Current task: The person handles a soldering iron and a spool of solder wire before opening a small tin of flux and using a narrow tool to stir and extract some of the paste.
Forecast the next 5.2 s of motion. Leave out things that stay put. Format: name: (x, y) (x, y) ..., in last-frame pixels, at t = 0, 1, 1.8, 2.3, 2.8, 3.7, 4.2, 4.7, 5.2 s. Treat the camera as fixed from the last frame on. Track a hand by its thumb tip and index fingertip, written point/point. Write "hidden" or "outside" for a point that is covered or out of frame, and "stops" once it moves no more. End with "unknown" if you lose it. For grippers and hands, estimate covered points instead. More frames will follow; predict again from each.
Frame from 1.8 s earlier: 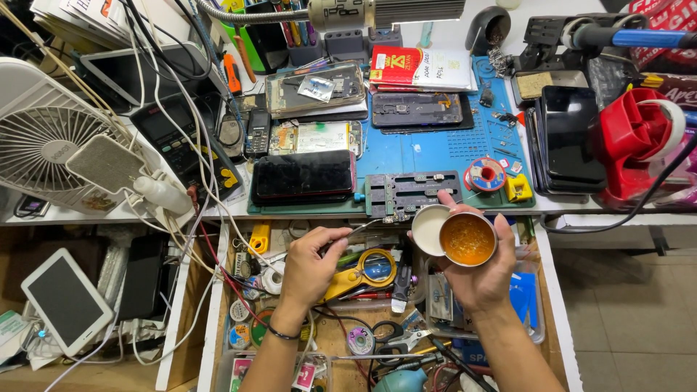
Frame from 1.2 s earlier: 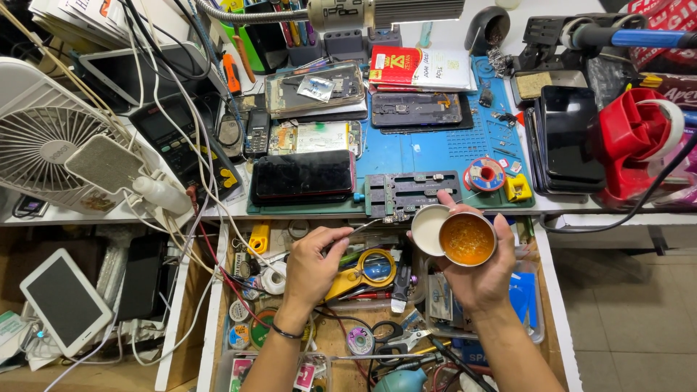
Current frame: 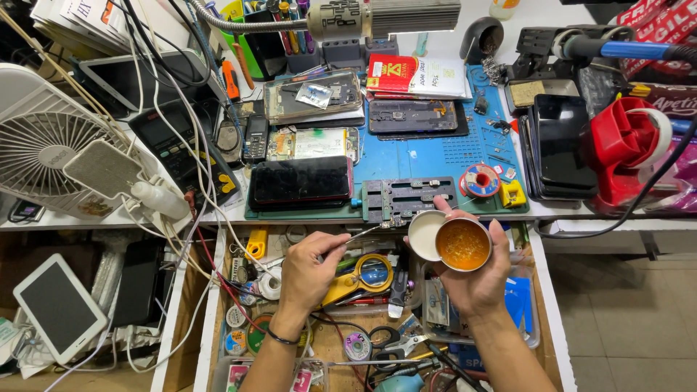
curved metal tweezers: (338, 244) (346, 241) (346, 240) (347, 242) (346, 244) (422, 269) (423, 269) (409, 270) (380, 252)
left hand: (344, 250)/(351, 238) (343, 249)/(351, 242) (341, 249)/(350, 244) (342, 250)/(350, 248) (343, 252)/(349, 249) (410, 277)/(417, 263) (410, 276)/(419, 265) (408, 276)/(417, 264) (380, 260)/(388, 248)

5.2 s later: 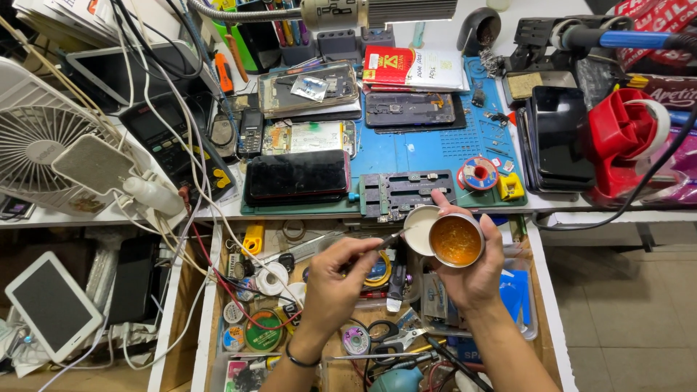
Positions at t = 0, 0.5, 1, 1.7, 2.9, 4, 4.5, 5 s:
curved metal tweezers: (376, 247) (337, 241) (338, 241) (338, 241) (345, 240) (345, 240) (405, 260) (417, 264)
left hand: (376, 256)/(384, 243) (345, 243)/(352, 235) (343, 244)/(351, 235) (343, 246)/(351, 236) (339, 247)/(349, 246) (340, 249)/(349, 247) (397, 269)/(402, 255) (408, 272)/(414, 258)

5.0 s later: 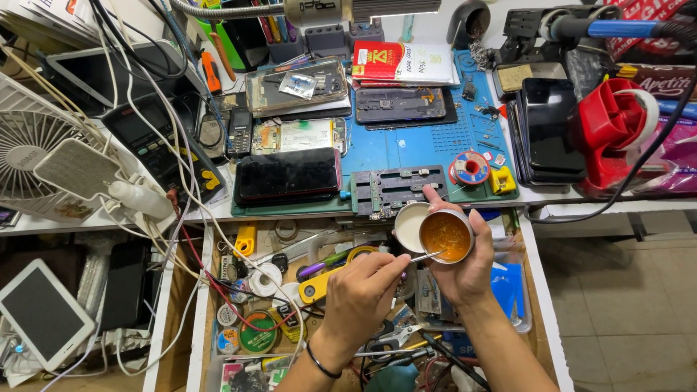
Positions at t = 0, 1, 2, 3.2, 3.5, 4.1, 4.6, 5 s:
curved metal tweezers: (409, 260) (387, 255) (388, 256) (380, 248) (378, 277) (348, 275) (308, 271) (303, 262)
left hand: (400, 269)/(406, 255) (387, 262)/(392, 250) (388, 264)/(394, 248) (379, 262)/(387, 252) (372, 265)/(377, 253) (358, 265)/(347, 251) (333, 259)/(336, 243) (324, 257)/(331, 243)

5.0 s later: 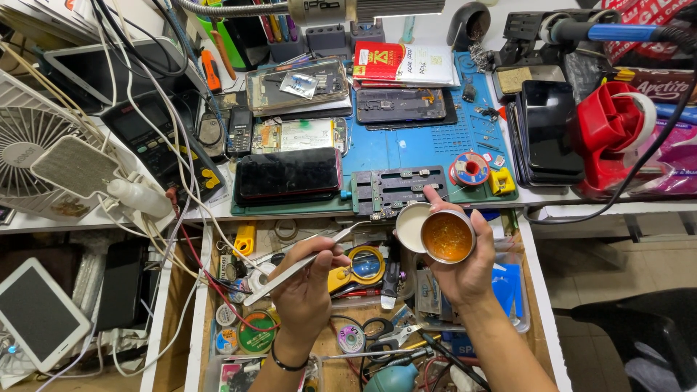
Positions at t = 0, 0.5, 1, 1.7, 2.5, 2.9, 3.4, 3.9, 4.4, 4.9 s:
curved metal tweezers: (303, 262) (298, 259) (319, 224) (336, 215) (330, 218) (399, 253) (395, 255) (396, 258) (393, 260) (397, 269)
left hand: (324, 257)/(331, 243) (322, 253)/(330, 243) (336, 222)/(343, 221) (346, 212)/(353, 214) (346, 215)/(354, 217) (423, 254)/(424, 245) (420, 253)/(421, 248) (421, 254)/(423, 250) (419, 254)/(422, 249) (425, 261)/(428, 255)

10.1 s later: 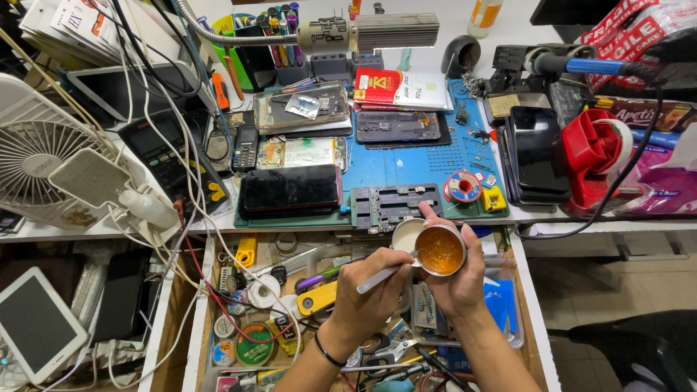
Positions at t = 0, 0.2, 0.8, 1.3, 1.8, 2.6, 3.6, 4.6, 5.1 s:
curved metal tweezers: (387, 273) (387, 272) (386, 272) (388, 272) (386, 272) (386, 274) (385, 274) (314, 251) (323, 252)
left hand: (410, 267)/(411, 261) (410, 266)/(411, 261) (408, 265)/(411, 260) (410, 266)/(411, 262) (408, 265)/(411, 260) (410, 266)/(411, 260) (408, 267)/(411, 260) (336, 242)/(344, 238) (346, 246)/(354, 242)

